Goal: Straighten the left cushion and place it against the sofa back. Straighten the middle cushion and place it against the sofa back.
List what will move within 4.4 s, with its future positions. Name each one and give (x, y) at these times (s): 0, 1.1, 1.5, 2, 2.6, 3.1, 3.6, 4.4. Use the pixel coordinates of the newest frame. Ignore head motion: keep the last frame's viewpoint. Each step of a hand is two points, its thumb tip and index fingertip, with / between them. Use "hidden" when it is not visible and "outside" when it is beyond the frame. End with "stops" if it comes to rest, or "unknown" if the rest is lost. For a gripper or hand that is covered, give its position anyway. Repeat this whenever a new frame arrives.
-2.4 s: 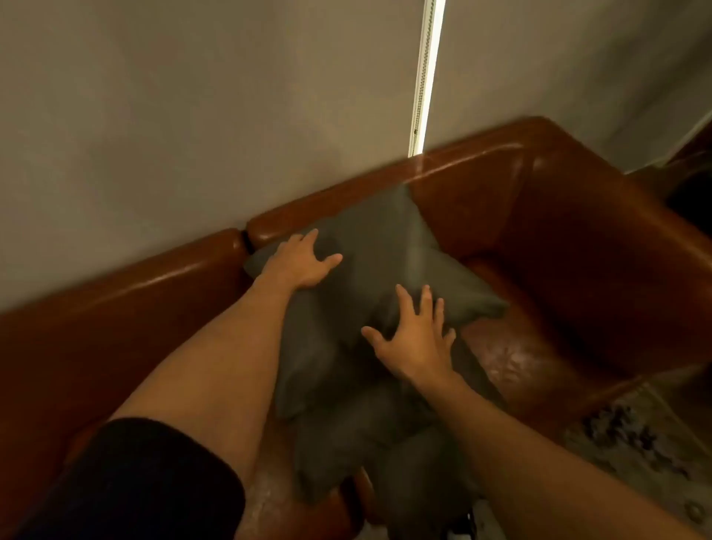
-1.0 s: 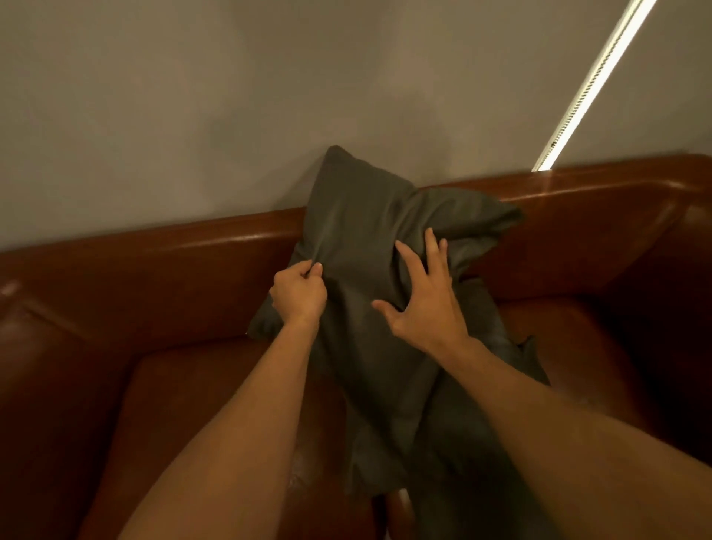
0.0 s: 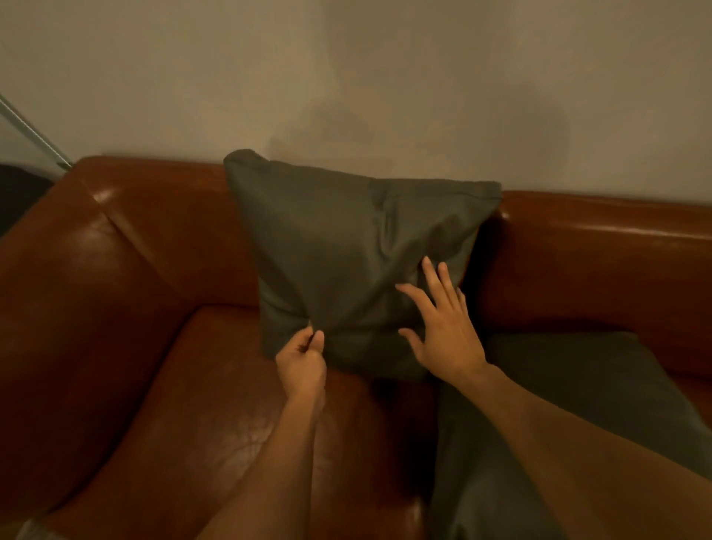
dark gray square cushion: (362, 267) (346, 316) (339, 316) stops
dark gray square cushion: (567, 434) (567, 434) (567, 434) (597, 476) (674, 444) outside (607, 323) (610, 335)
left hand: (317, 333)/(312, 327) (313, 351)/(311, 350) (406, 401)/(398, 393) (506, 413)/(462, 422) (555, 410)/(523, 388) (567, 385)/(551, 362) (523, 339)/(463, 322) (507, 345)/(464, 348)
right hand: (400, 331)/(399, 284) (396, 375)/(409, 317) (525, 401)/(535, 356) (656, 425)/(707, 426) outside outside (657, 375)/(677, 352) (676, 368)/(671, 359)

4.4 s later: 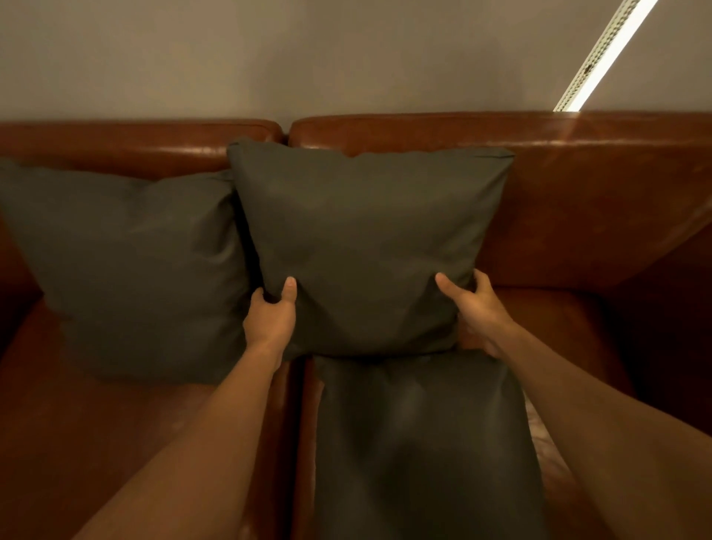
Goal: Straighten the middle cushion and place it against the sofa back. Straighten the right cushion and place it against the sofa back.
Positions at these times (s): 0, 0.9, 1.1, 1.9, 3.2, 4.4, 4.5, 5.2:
dark gray square cushion: (133, 273) (133, 273) (133, 273) (133, 273) (133, 273) (133, 273) (133, 273) (156, 266)
dark gray square cushion: (425, 451) (430, 494) (426, 496) (534, 380) (569, 280) stops
left hand: (289, 274)/(272, 286) (363, 460)/(337, 435) (368, 461)/(344, 441) (473, 401)/(421, 347) (501, 301)/(470, 282) (114, 309)/(102, 306) (101, 311)/(85, 304) (75, 309)/(61, 273)
right hand: (431, 270)/(462, 267) (474, 467)/(499, 447) (476, 472)/(496, 455) (642, 454)/(648, 402) (632, 332)/(657, 324) (188, 311)/(245, 292) (174, 309)/(242, 286) (134, 305)/(219, 280)

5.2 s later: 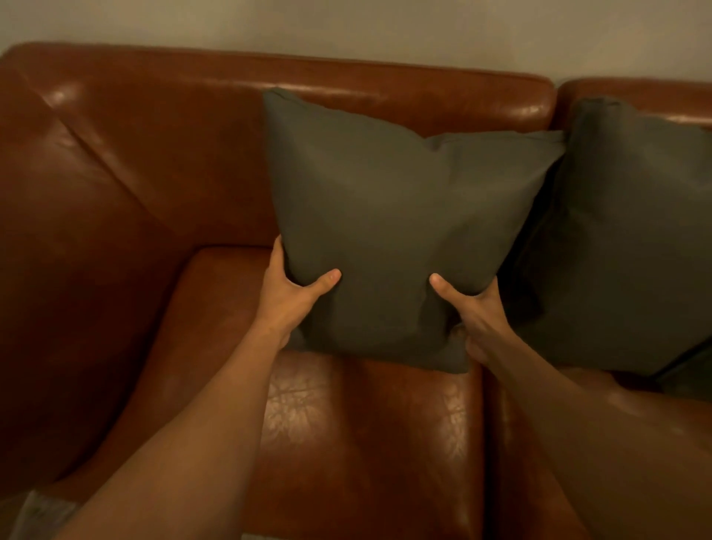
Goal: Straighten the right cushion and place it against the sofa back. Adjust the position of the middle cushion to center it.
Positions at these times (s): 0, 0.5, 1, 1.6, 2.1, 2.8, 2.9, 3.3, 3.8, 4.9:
dark gray square cushion: (392, 234) (329, 208) (223, 205) (222, 199) (219, 216) stops
dark gray square cushion: (617, 239) (617, 239) (617, 239) (617, 239) (617, 239) (617, 239) (617, 239) (617, 239) (644, 242) (535, 231)
left hand: (345, 275)/(301, 231) (265, 255)/(209, 220) (150, 252)/(105, 231) (192, 242)/(137, 276) (206, 257)/(158, 283) (505, 266)/(466, 252) (554, 262)/(503, 249) (648, 257)/(538, 235) (606, 254)/(563, 231) (501, 247)/(463, 235)
right hand: (429, 277)/(468, 257) (353, 261)/(395, 231) (225, 246)/(277, 217) (234, 240)/(302, 222) (273, 249)/(334, 235) (571, 304)/(567, 299) (631, 303)/(626, 303) outside outside (659, 252)/(657, 247)

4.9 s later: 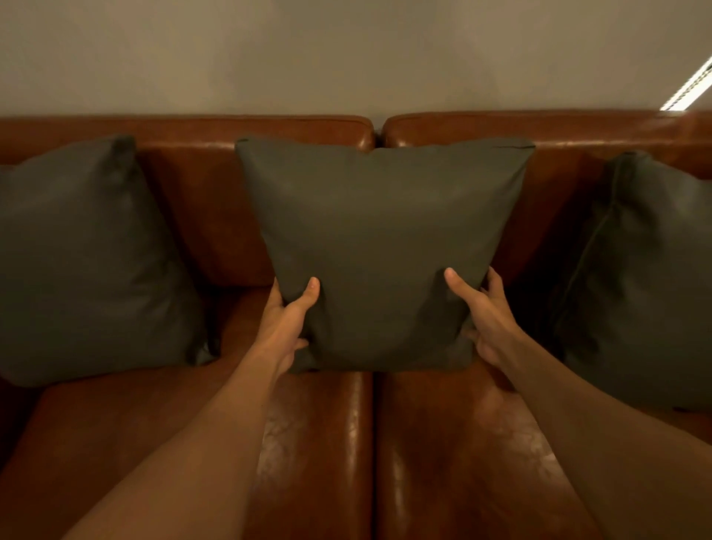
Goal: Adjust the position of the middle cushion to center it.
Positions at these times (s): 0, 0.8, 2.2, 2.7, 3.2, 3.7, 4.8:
dark gray square cushion: (384, 254) (377, 253) (339, 260) stops
dark gray square cushion: (651, 284) (651, 284) (651, 284) (664, 285) (680, 282) outside outside
left hand: (319, 276)/(299, 267) (322, 308)/(298, 300) (656, 317)/(577, 297) (673, 294)/(594, 269) (670, 302)/(629, 280) (698, 284)/(623, 259) outside
right hand: (445, 270)/(478, 261) (463, 291)/(494, 283) outside outside outside outside outside

